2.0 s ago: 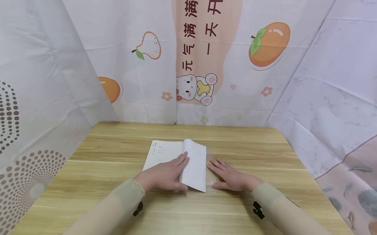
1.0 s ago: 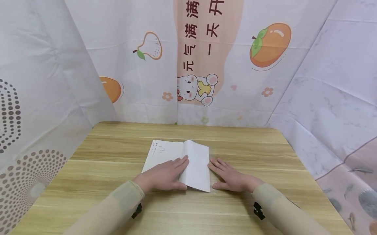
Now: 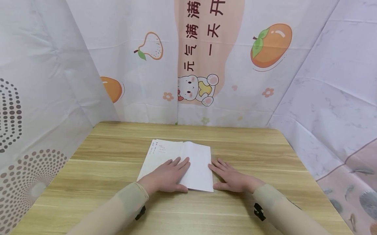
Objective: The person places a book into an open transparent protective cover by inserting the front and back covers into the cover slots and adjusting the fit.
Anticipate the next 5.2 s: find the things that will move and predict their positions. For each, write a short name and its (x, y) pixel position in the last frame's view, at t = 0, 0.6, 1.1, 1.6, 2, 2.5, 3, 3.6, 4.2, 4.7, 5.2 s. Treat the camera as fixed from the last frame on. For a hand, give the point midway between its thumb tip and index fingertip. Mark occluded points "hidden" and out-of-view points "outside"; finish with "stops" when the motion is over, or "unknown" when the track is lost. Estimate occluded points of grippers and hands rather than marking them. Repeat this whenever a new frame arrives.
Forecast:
orange book in clear cover: (178, 165) (178, 165) (179, 165) (183, 163) (188, 163) (194, 164) (195, 164) (193, 164) (187, 164) (182, 165) (181, 166)
left hand: (192, 178) (193, 179) (194, 179) (197, 176) (201, 177) (187, 174) (180, 169) (181, 170) (181, 166) (179, 154) (177, 148)

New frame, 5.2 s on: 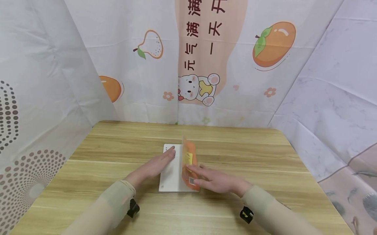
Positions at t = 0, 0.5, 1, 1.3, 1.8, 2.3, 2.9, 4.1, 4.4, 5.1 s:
left hand: (177, 149) (176, 149) (172, 152) (168, 155) (169, 160) (171, 163) (173, 165) (174, 165) (178, 166) (183, 167)
right hand: (194, 174) (191, 182) (194, 185) (196, 185) (198, 183) (197, 179) (200, 168) (205, 157) (204, 155) (200, 155)

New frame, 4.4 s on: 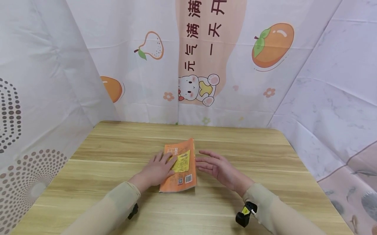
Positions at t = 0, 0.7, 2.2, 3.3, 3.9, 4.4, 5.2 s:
orange book in clear cover: (179, 166) (178, 166) (184, 163) (192, 157) (192, 164) (191, 167) (190, 167)
left hand: (179, 166) (183, 166) (186, 155) (181, 159) (181, 166) (183, 167) (184, 178)
right hand: (204, 155) (200, 154) (193, 157) (210, 152) (209, 162) (206, 166) (201, 173)

